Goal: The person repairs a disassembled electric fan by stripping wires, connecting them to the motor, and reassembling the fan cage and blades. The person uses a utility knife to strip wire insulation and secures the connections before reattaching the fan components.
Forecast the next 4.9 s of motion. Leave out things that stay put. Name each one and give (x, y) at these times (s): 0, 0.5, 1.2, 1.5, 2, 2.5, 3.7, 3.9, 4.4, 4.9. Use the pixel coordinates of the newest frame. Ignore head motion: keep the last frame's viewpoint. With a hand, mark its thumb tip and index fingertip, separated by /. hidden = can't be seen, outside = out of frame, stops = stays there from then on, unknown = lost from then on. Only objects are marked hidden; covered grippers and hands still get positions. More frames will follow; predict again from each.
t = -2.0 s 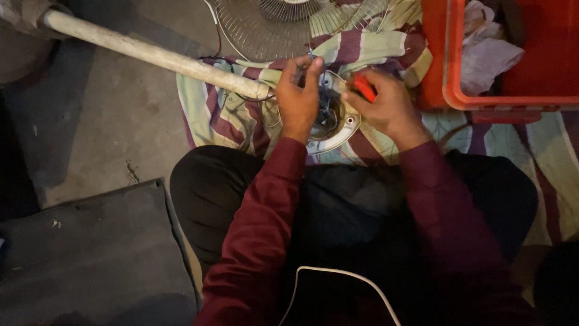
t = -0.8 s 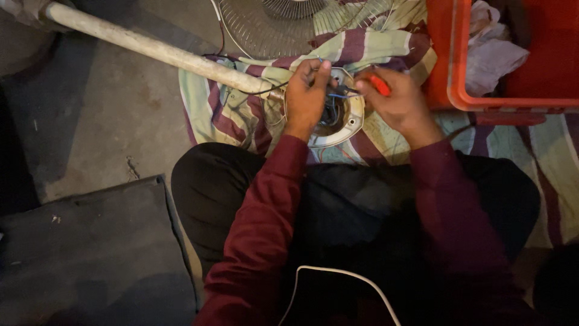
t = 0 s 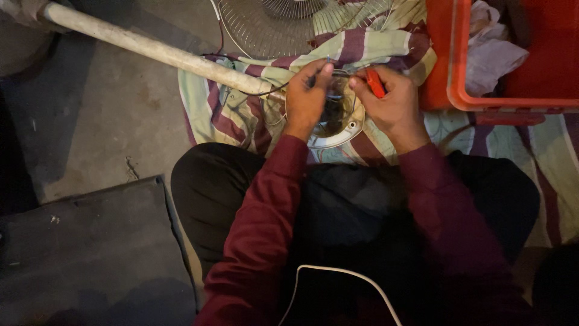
red utility knife: (375, 84) (381, 85) (371, 94) (377, 96) (380, 92) (385, 90) (375, 93) (376, 114) (374, 94) (380, 89)
black wire: (283, 85) (361, 67) (379, 62) (374, 58) (376, 58) (373, 57) (367, 57) stops
blue motor wire: (331, 71) (334, 72) (325, 71) (329, 72) (336, 74) (343, 76) (344, 80) (351, 83) (338, 78) (337, 74)
left hand: (330, 67)/(333, 65) (335, 74)/(334, 68) (335, 66)/(337, 62) (345, 74)/(346, 74) (345, 80)/(346, 73) (356, 84)/(356, 73) (340, 82)/(345, 75) (339, 86)/(349, 76) (338, 80)/(343, 74) (332, 76)/(337, 69)
right hand: (353, 82)/(359, 75) (355, 79)/(358, 63) (345, 81)/(349, 74) (354, 79)/(359, 75) (354, 82)/(357, 77) (361, 74)/(360, 73) (360, 87)/(364, 81) (360, 83)/(358, 84) (357, 85)/(361, 77) (356, 80)/(362, 70)

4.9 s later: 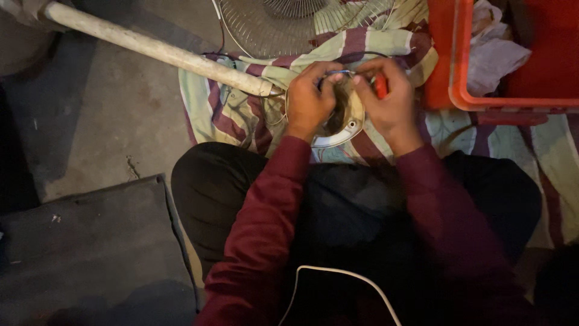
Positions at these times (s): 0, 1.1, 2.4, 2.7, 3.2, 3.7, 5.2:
red utility knife: (381, 88) (379, 92) (377, 91) (377, 95) (372, 126) (375, 93) (378, 94)
blue motor wire: (337, 72) (342, 82) (338, 78) (339, 79) (356, 87) (340, 77) (346, 83)
left hand: (333, 75)/(338, 68) (341, 83)/(347, 76) (341, 80)/(342, 74) (341, 81)/(344, 75) (346, 91)/(353, 83) (339, 80)/(342, 73) (343, 85)/(347, 79)
right hand: (356, 79)/(363, 69) (360, 84)/(367, 84) (362, 83)/(363, 73) (355, 85)/(360, 78) (368, 80)/(366, 84) (355, 80)/(360, 69) (355, 86)/(361, 81)

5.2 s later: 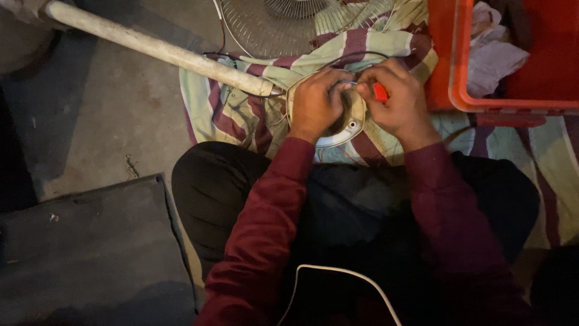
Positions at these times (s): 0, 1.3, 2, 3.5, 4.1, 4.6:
red utility knife: (380, 93) (384, 84) (383, 84) outside outside (371, 101)
blue motor wire: (347, 82) (337, 69) hidden hidden (308, 83) (320, 100)
white cylindrical capacitor with leads: hidden hidden hidden outside outside (346, 75)
left hand: (344, 84)/(349, 78) (350, 69)/(347, 68) (352, 60)/(354, 60) (257, 23)/(264, 26) (297, 28)/(302, 32) (325, 36)/(337, 44)
right hand: (357, 85)/(363, 80) (358, 72)/(362, 65) (359, 72)/(363, 76) outside outside (339, 88)/(359, 69)

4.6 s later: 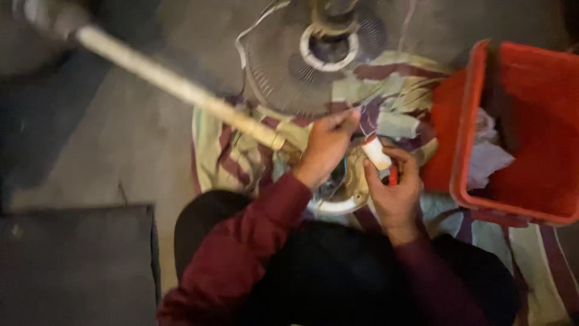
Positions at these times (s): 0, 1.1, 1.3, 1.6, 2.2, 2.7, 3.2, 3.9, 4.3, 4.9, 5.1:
red utility knife: (394, 177) (384, 197) (391, 202) (390, 180) (405, 171) (387, 145) (407, 168) (410, 170) (404, 169) (409, 158) (410, 159)
left hand: (359, 115)/(365, 120) (355, 121)/(354, 123) (355, 120)/(353, 120) (357, 121)/(355, 121) (364, 132)/(363, 127) (368, 138)/(368, 132) (375, 143)/(378, 137) (378, 144)/(375, 140) stops
right hand: (366, 160)/(386, 147) (393, 156)/(374, 156) (389, 158)/(370, 156) (406, 151)/(395, 146) (409, 143)/(403, 124) (384, 150)/(391, 134) (388, 149)/(393, 137) (394, 144)/(389, 144) (384, 147)/(385, 140) (388, 147)/(390, 145) (390, 147)/(392, 143)

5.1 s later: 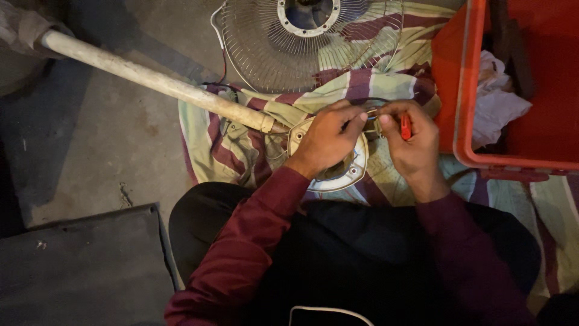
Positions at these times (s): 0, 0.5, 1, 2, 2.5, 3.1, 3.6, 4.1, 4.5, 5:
red utility knife: (405, 128) (398, 135) (403, 129) (406, 127) (402, 134) (397, 151) (399, 139) (383, 173) (400, 145) (385, 171)
right hand: (382, 117)/(384, 113) (373, 120)/(380, 107) (381, 117)/(385, 110) (380, 120)/(384, 116) (379, 119)/(386, 109) (380, 121)/(377, 121) (376, 125)/(383, 115) (379, 124)/(375, 121) (379, 120)/(386, 113) (379, 121)/(377, 119)

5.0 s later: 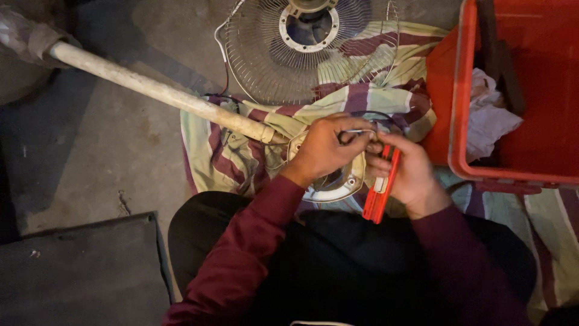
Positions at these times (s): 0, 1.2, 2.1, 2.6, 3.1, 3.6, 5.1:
red utility knife: (383, 182) (395, 152) (392, 151) (388, 174) (392, 146) (406, 157) (413, 155)
blue motor wire: (347, 132) (337, 127) (339, 128) (336, 122) (333, 115) (324, 114) (352, 122)
white cylindrical capacitor with leads: hidden hidden hidden hidden hidden (368, 122) (387, 136)
left hand: (368, 138)/(369, 127) (363, 128)/(365, 122) (366, 132)/(366, 126) (363, 123)/(364, 117) (354, 110)/(354, 104) (346, 107)/(343, 97) (352, 134)/(348, 129)
right hand: (376, 134)/(374, 132) (375, 132)/(380, 123) (375, 134)/(381, 129) (378, 131)/(371, 133) (367, 135)/(369, 127) (406, 116)/(404, 117) (404, 112)/(408, 108)

